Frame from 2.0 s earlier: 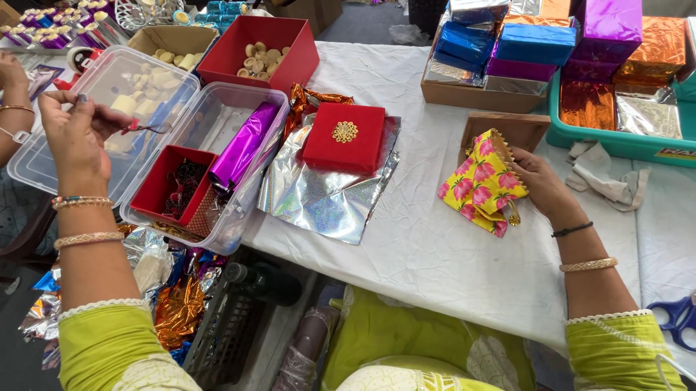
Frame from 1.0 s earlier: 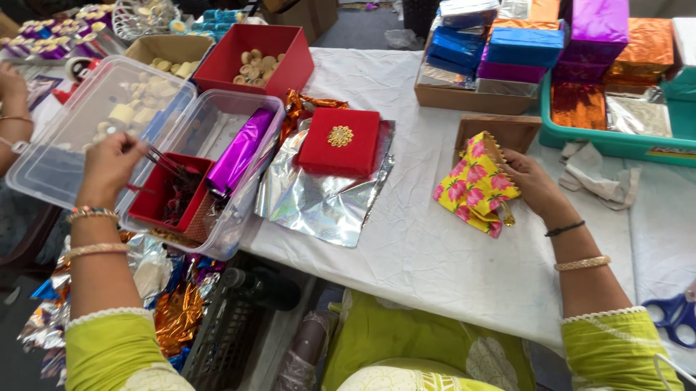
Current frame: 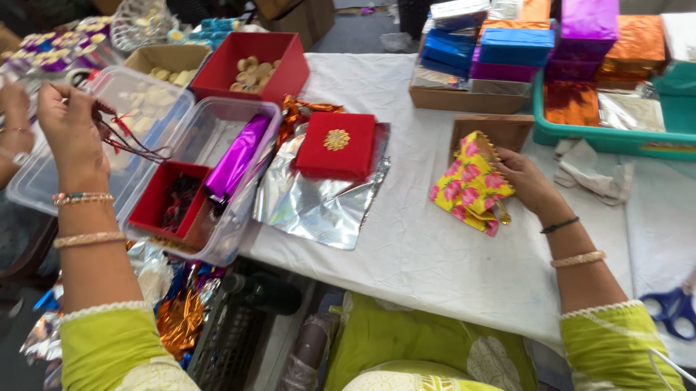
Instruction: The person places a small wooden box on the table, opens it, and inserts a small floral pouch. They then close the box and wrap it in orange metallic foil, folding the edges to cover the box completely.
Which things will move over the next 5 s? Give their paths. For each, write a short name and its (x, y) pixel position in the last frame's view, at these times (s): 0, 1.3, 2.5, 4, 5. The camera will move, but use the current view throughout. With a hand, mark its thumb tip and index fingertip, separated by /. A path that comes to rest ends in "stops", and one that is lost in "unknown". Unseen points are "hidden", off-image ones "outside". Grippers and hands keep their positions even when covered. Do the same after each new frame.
yellow floral drawstring pouch: (471, 185) (493, 195) (495, 189) (510, 165) (513, 153)
left hand: (90, 95)/(79, 97) (537, 118)/(539, 102) (514, 143)/(529, 139) (506, 150)/(527, 108) (512, 142)/(533, 106)
right hand: (491, 161)/(481, 158) (547, 132)/(524, 127) (549, 130)/(542, 129) (524, 119)/(533, 100) (541, 104)/(550, 87)

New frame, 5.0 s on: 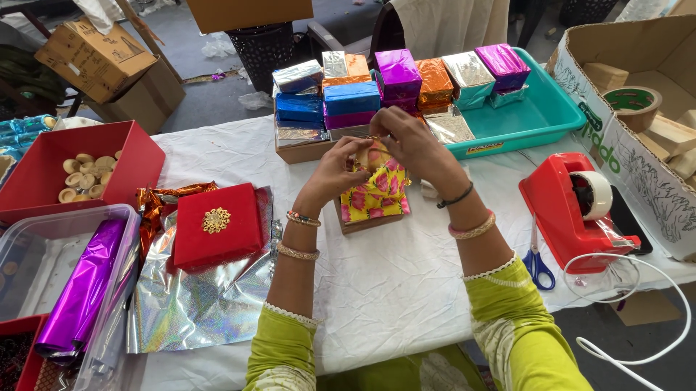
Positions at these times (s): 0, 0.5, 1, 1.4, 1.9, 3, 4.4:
left hand: (369, 175)/(374, 143) (352, 161)/(352, 134) (325, 166)/(329, 149) (304, 160)/(307, 144) (357, 170)/(359, 148) (357, 205)/(362, 188) (345, 188)/(351, 179)
right hand: (377, 143)/(378, 129) (388, 156)/(382, 134) (405, 149)/(401, 134) (430, 137)/(427, 131) (386, 178)/(378, 151) (371, 195)/(364, 184) (383, 193)/(386, 186)

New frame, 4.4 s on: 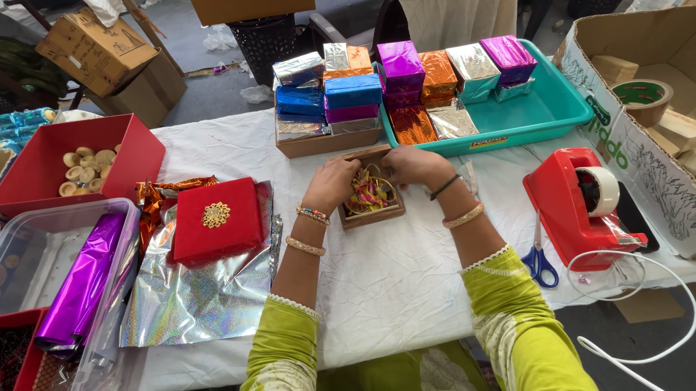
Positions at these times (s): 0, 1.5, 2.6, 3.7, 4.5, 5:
yellow floral drawstring pouch: (370, 191) (363, 191) (383, 196) (385, 193) hidden hidden
left hand: (347, 182)/(353, 172) (352, 186)/(357, 176) (368, 199)/(372, 193) (379, 215)/(373, 199) (359, 233)/(357, 224) (370, 226)/(361, 176)
right hand: (385, 187)/(388, 180) (374, 203)/(375, 187) (382, 185)/(383, 175) (390, 200)/(386, 170) (386, 215)/(391, 188) (394, 215)/(392, 193)

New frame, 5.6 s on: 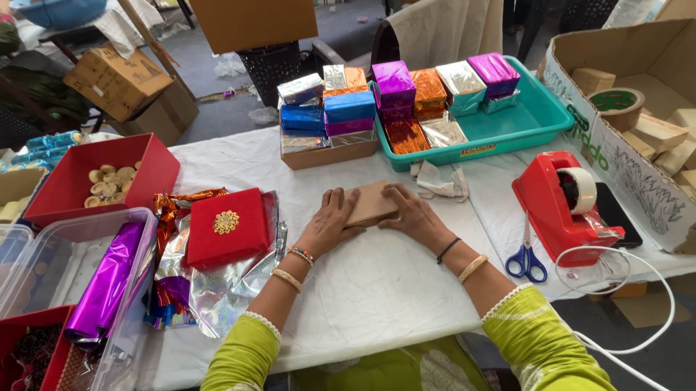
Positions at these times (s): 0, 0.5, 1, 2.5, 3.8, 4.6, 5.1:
small hinged wooden box: (370, 204) (355, 189) (342, 193) stops
bunch of orange and blue foil sheets: (176, 210) (176, 210) (176, 210) (180, 207) (188, 196) (180, 186) (130, 157)
left hand: (363, 229)/(356, 188) (346, 213)/(342, 178) (342, 279)/(346, 258) (162, 219)/(153, 212) (157, 187)/(158, 183) (140, 185)/(147, 177) (86, 160)/(88, 146)
right hand: (380, 222)/(385, 194) (381, 218)/(385, 192) (384, 217)/(387, 206) (293, 234)/(293, 223) (265, 256)/(254, 229) stops

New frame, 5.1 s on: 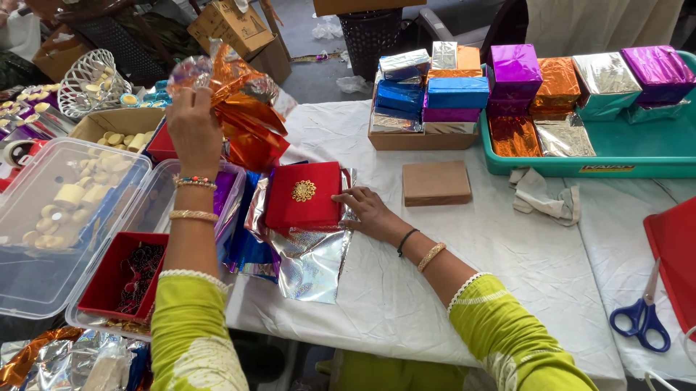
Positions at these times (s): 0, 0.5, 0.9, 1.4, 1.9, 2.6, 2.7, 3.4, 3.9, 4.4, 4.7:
bunch of orange and blue foil sheets: (241, 111) (298, 177) (327, 219) (346, 227) (357, 224) (356, 230) (356, 231) (357, 230) (362, 234) stops
single orange foil sheet: hidden hidden hidden (357, 206) (367, 202) (375, 210) (375, 209) (394, 210) (416, 202) (390, 228) (382, 243)
left hand: (206, 108)/(209, 96) (243, 160)/(230, 145) (277, 218)/(272, 205) (303, 233)/(295, 216) (329, 240)/(306, 212) (308, 248)/(311, 209) (307, 250)/(315, 211) (314, 254)/(329, 227) (325, 250)/(336, 228) (325, 251)/(333, 227) (323, 251)/(326, 225)
right hand: (340, 226)/(332, 198) (350, 178)/(368, 142) (378, 157)/(382, 157) (401, 152)/(404, 148) (405, 151)/(407, 147) (417, 161)/(417, 150) (418, 163)/(418, 152) (431, 162)/(433, 158) (356, 224)/(355, 212) (357, 217)/(351, 207) (354, 211)/(351, 203)

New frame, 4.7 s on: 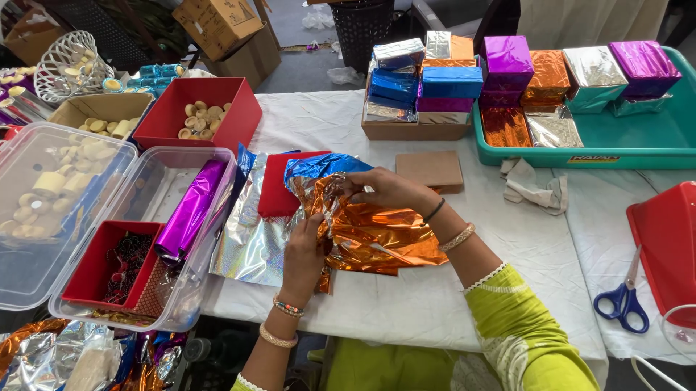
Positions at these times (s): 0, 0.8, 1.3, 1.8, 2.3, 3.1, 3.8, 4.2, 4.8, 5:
bunch of orange and blue foil sheets: (357, 226) (346, 227) (323, 218) (289, 233) (266, 170) (275, 184) (283, 199) (289, 225) (283, 220) (282, 223)
single orange foil sheet: (389, 230) (418, 211) (428, 204) (414, 211) stops
red velvet box with gold ornament: (283, 182) (283, 182) (283, 182) (283, 182) (294, 167) (303, 153) (278, 106) (269, 193) (280, 192) (288, 192)
left hand: (318, 241)/(321, 215) (310, 248)/(318, 221) (297, 242)/(284, 215) (263, 267)/(223, 238) (239, 233)/(201, 199) (276, 223)/(248, 207) (285, 233)/(258, 216) (283, 238)/(264, 221) (304, 263)/(283, 235) (301, 265)/(289, 250)
right hand: (350, 202)/(348, 194) (339, 223)/(339, 216) (396, 171)/(394, 161) (362, 177)/(360, 167) (303, 178)/(297, 171) (306, 150)/(313, 147) (314, 113)/(301, 105) (276, 191)/(260, 192) (289, 201)/(266, 196) (302, 188)/(277, 177)

